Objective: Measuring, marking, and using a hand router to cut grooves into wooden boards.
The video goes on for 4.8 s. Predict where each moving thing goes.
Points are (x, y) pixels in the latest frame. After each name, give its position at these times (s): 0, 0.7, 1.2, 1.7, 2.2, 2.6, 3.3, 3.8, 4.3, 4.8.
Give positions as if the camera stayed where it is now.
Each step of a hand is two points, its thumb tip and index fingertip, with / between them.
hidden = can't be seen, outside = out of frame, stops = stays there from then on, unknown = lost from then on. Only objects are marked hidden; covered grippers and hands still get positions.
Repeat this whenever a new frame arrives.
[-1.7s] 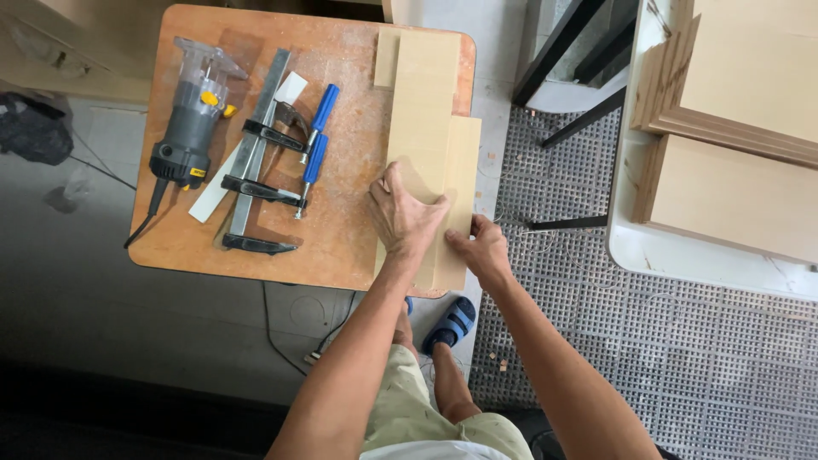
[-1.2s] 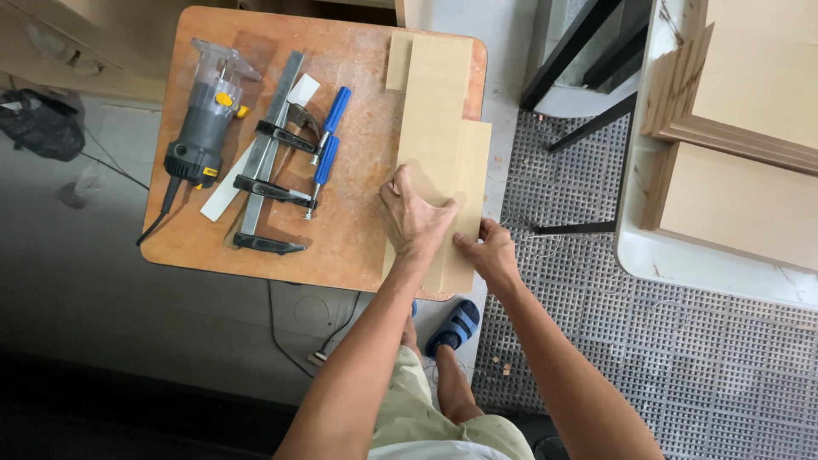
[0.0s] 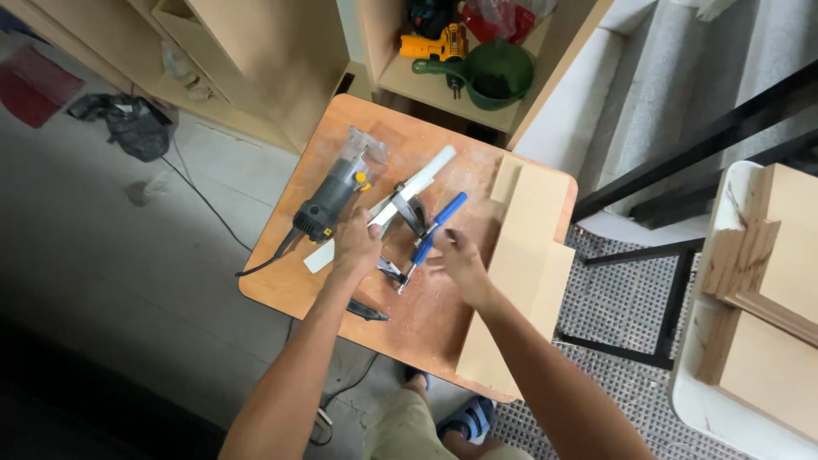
blue-handled F-clamp: (406, 215) (455, 421) (450, 397) (460, 407) (469, 381) (484, 367) (479, 368) (475, 377) (471, 370) (468, 378)
left hand: (376, 225)/(369, 217) (420, 425)/(435, 419) (430, 397)/(437, 399) (434, 407)/(442, 408) (446, 384)/(449, 385) (454, 371)/(462, 371) (445, 370)/(452, 371) (438, 358)/(445, 356) (430, 354)/(445, 348) (431, 357)/(441, 356)
right hand: (440, 236)/(437, 233) (495, 447)/(498, 440) (481, 438)/(481, 430) (486, 439)/(482, 434) (492, 402)/(491, 402) (507, 391)/(506, 387) (509, 387)/(506, 379) (548, 403)/(528, 399) (516, 370)/(523, 352) (531, 386)/(520, 373)

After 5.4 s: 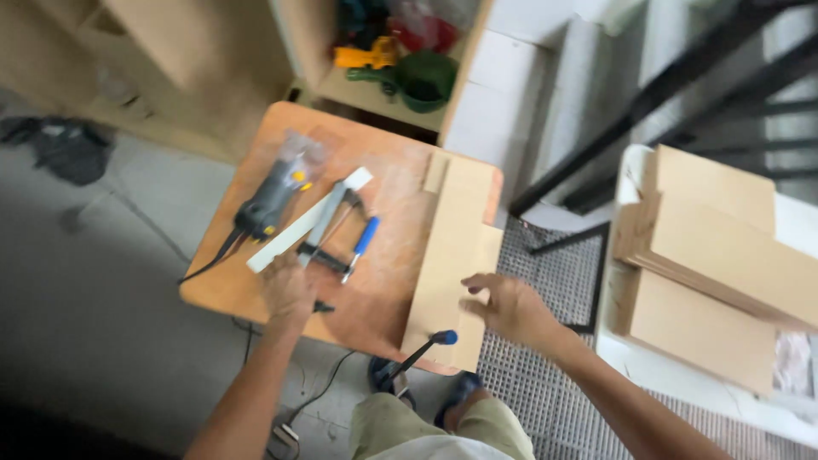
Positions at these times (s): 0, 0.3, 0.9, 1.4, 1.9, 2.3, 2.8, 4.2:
blue-handled F-clamp: (327, 256) (327, 256) (327, 256) (327, 256) (327, 256) (327, 256) (315, 260) (503, 98)
left hand: (311, 278)/(289, 249) (407, 244)/(397, 232) (445, 226)/(437, 223) (446, 224)/(439, 222) (445, 225)/(438, 223) (436, 238)/(427, 227) (308, 253)/(284, 242) (524, 80)/(515, 66)
right hand: (464, 308)/(469, 282) (501, 260)/(504, 255) (494, 252)/(493, 250) (495, 251)/(496, 248) (494, 251)/(495, 248) (497, 262)/(498, 260) (442, 266)/(441, 253) (506, 123)/(502, 114)

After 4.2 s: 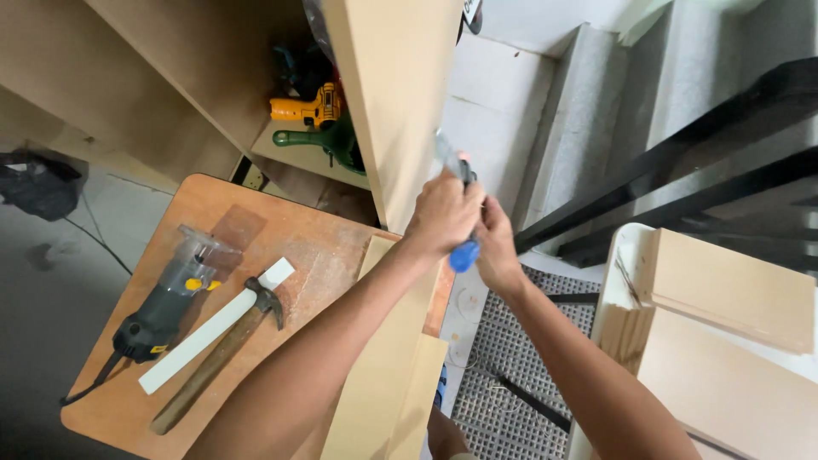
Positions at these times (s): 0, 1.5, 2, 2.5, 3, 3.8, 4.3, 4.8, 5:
blue-handled F-clamp: (460, 192) (441, 251) (430, 264) (438, 262) (441, 258) (438, 254) (432, 242) (436, 237) (441, 234)
left hand: (479, 182)/(469, 159) (455, 228)/(447, 214) (449, 246)/(437, 227) (463, 298)/(448, 258) (454, 237)/(449, 216) (450, 240)/(445, 237) (442, 232)/(434, 230) (438, 229)/(431, 209) (414, 242)/(415, 218)
right hand: (465, 220)/(461, 209) (439, 256)/(429, 241) (440, 247)/(431, 254) (440, 244)/(427, 239) (447, 248)/(436, 247) (452, 230)/(445, 226) (435, 270)/(435, 264) (443, 264)/(443, 263) (444, 264)/(453, 262)

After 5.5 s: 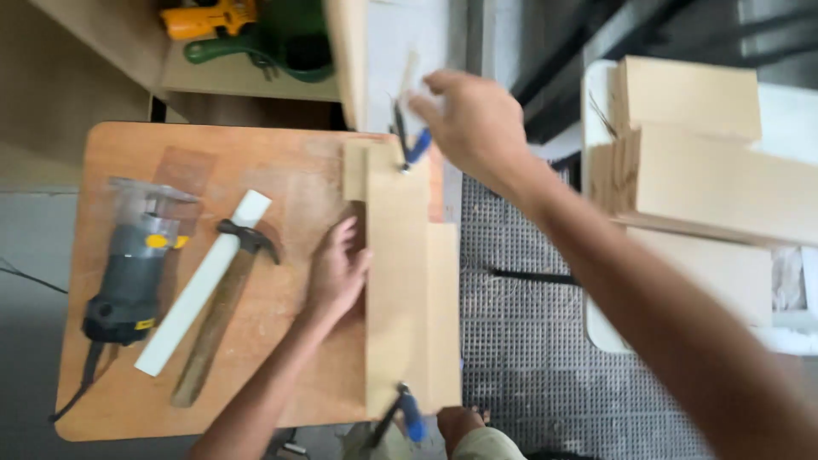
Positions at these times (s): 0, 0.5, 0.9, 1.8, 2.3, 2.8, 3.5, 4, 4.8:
blue-handled F-clamp: (391, 415) (391, 415) (391, 415) (391, 415) (391, 415) (391, 415) (391, 415) (377, 418) (362, 414)
blue-handled F-clamp: (403, 128) (403, 128) (403, 128) (403, 128) (403, 128) (391, 140) (409, 99) (401, 103) (401, 103)
gray and yellow hand router: (134, 266) (134, 266) (134, 266) (134, 266) (134, 266) (134, 266) (134, 266) (134, 266) (97, 251)
left hand: (370, 250)/(357, 216) (384, 269)/(376, 260) (395, 344)/(387, 334) (386, 258)/(378, 255) (388, 230)/(380, 228) (396, 248)/(382, 205) (357, 343)/(355, 314) (375, 449)/(381, 413) (127, 318)/(96, 278)
right hand: (418, 111)/(437, 101) (455, 313)/(451, 302) (474, 373)/(466, 358) (473, 309)/(465, 294) (455, 244)/(452, 244) (422, 170)/(402, 155) (422, 195)/(406, 173) (430, 393)/(430, 379) (409, 379)/(413, 381)

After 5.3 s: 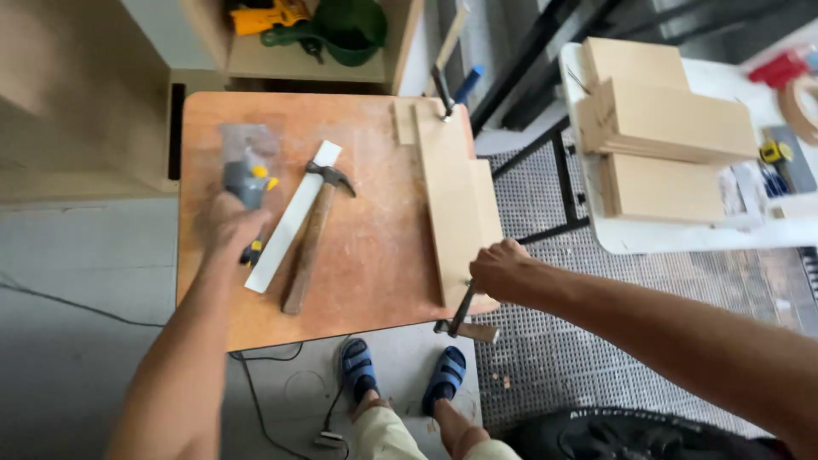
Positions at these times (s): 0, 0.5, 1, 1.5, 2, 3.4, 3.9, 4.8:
blue-handled F-clamp: (463, 310) (496, 310) stops
gray and yellow hand router: (245, 185) (288, 411) (685, 341) (770, 337) (739, 376) (595, 299) (570, 317) (570, 315)
left hand: (265, 216)/(226, 202) (346, 410)/(328, 379) (769, 347)/(731, 333) outside/(798, 403) (669, 330)/(660, 316) (431, 263)/(416, 233) (436, 274)/(424, 250) (454, 259)/(438, 229)
right hand: (483, 286)/(491, 273) outside (662, 406)/(628, 368) (791, 340)/(756, 317) (765, 383)/(737, 353) (568, 304)/(592, 276) (552, 323)/(567, 299) (542, 320)/(561, 296)

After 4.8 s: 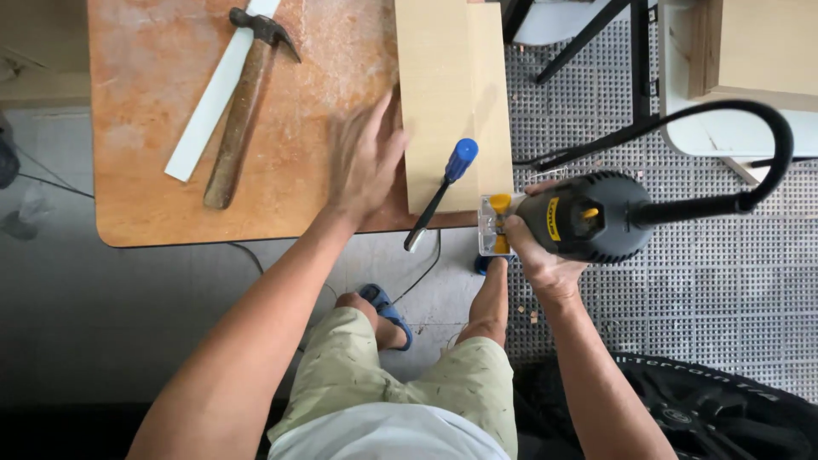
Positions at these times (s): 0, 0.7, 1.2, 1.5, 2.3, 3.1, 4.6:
gray and yellow hand router: (562, 221) (547, 227) (550, 212) (551, 206) (545, 192) (548, 182) (544, 142)
left hand: (406, 138)/(388, 96) (451, 122)/(420, 66) stops
right hand: (512, 221)/(544, 189) (502, 228)/(527, 196) (500, 213)/(520, 188) (501, 209)/(524, 178) (498, 194)/(520, 173) (504, 185)/(522, 174) (498, 150)/(531, 118)

